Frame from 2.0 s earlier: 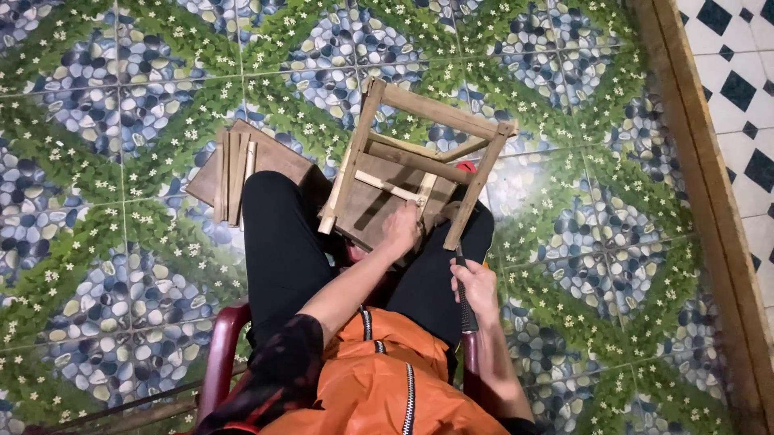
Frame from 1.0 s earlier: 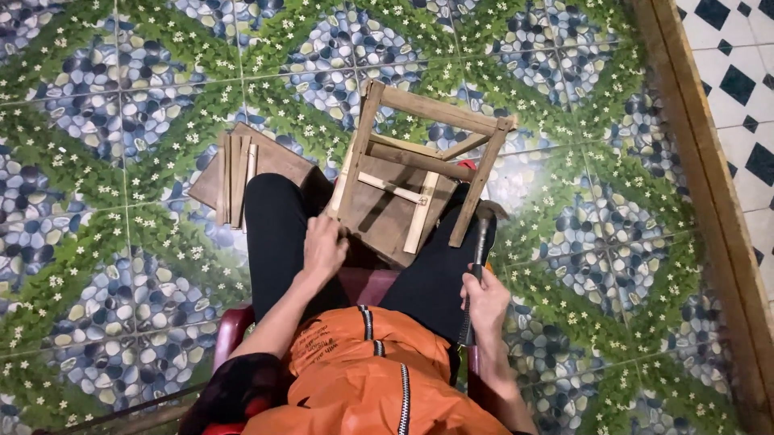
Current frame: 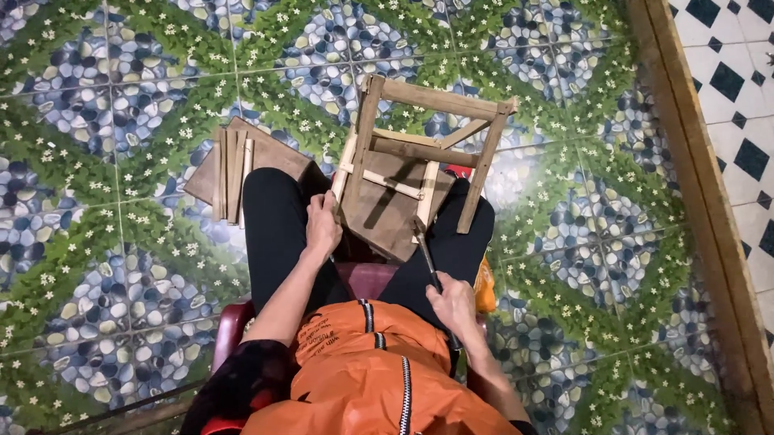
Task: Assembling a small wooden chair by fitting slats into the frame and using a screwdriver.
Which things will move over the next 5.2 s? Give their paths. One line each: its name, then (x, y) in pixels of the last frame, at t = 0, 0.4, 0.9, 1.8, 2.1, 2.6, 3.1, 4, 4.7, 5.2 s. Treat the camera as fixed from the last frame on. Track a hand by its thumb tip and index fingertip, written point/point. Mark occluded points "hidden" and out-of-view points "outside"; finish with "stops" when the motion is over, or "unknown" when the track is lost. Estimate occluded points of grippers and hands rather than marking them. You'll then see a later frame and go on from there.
claw hammer with black grip: (434, 273) (440, 272) (439, 273) (449, 262) (447, 262) (446, 262) (445, 246) (441, 226) stops
left hand: (335, 227)/(330, 192) (341, 234)/(334, 205) (357, 210)/(370, 197) (419, 217)/(413, 188) (411, 216)/(405, 186) (407, 220)/(413, 185) (409, 217)/(408, 186) (416, 217)/(414, 193) (417, 216)/(414, 191) (419, 217)/(419, 189)
right hand: (429, 288)/(432, 278) (435, 288)/(439, 276) (436, 288)/(439, 277) (444, 278)/(444, 270) (443, 281)/(444, 272) (441, 279)/(441, 270) (440, 259)/(442, 253) (435, 238)/(436, 234) stops

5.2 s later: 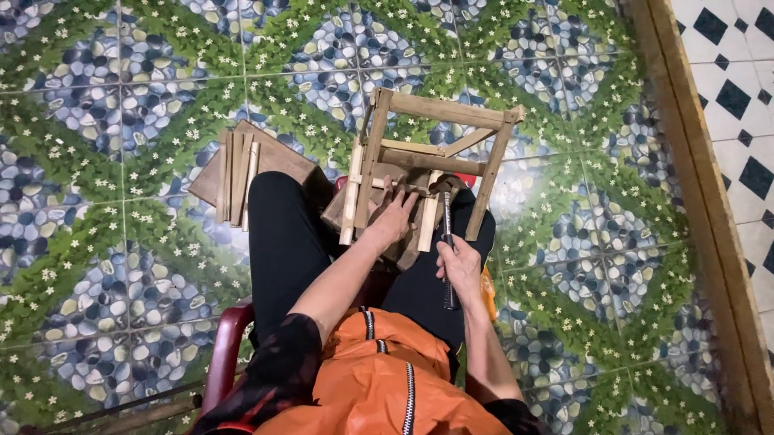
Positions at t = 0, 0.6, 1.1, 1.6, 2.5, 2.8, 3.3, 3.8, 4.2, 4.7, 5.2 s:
left hand: (422, 226)/(423, 198) (418, 228)/(417, 198) (419, 226)/(419, 197) (416, 226)/(416, 197) (415, 226)/(414, 198) (417, 227)/(416, 201) (415, 228)/(415, 200) (417, 226)/(415, 196) (416, 227)/(415, 199) (416, 226)/(414, 196) (420, 222)/(416, 176)

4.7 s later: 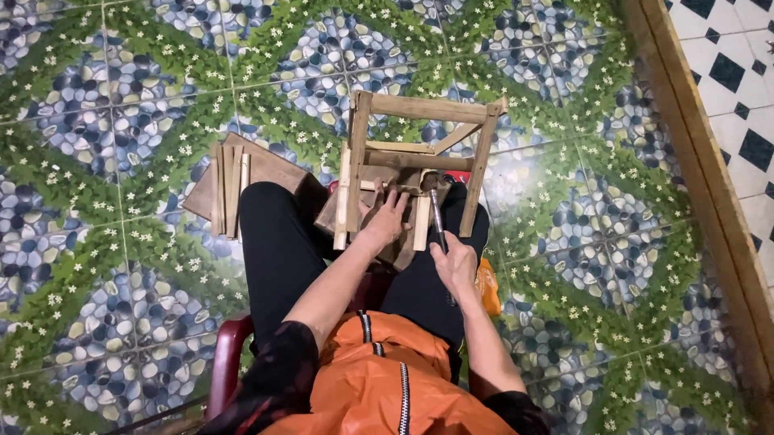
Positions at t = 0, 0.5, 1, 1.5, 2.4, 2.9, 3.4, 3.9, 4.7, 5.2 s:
left hand: (409, 225)/(405, 195) (412, 221)/(405, 175) stops

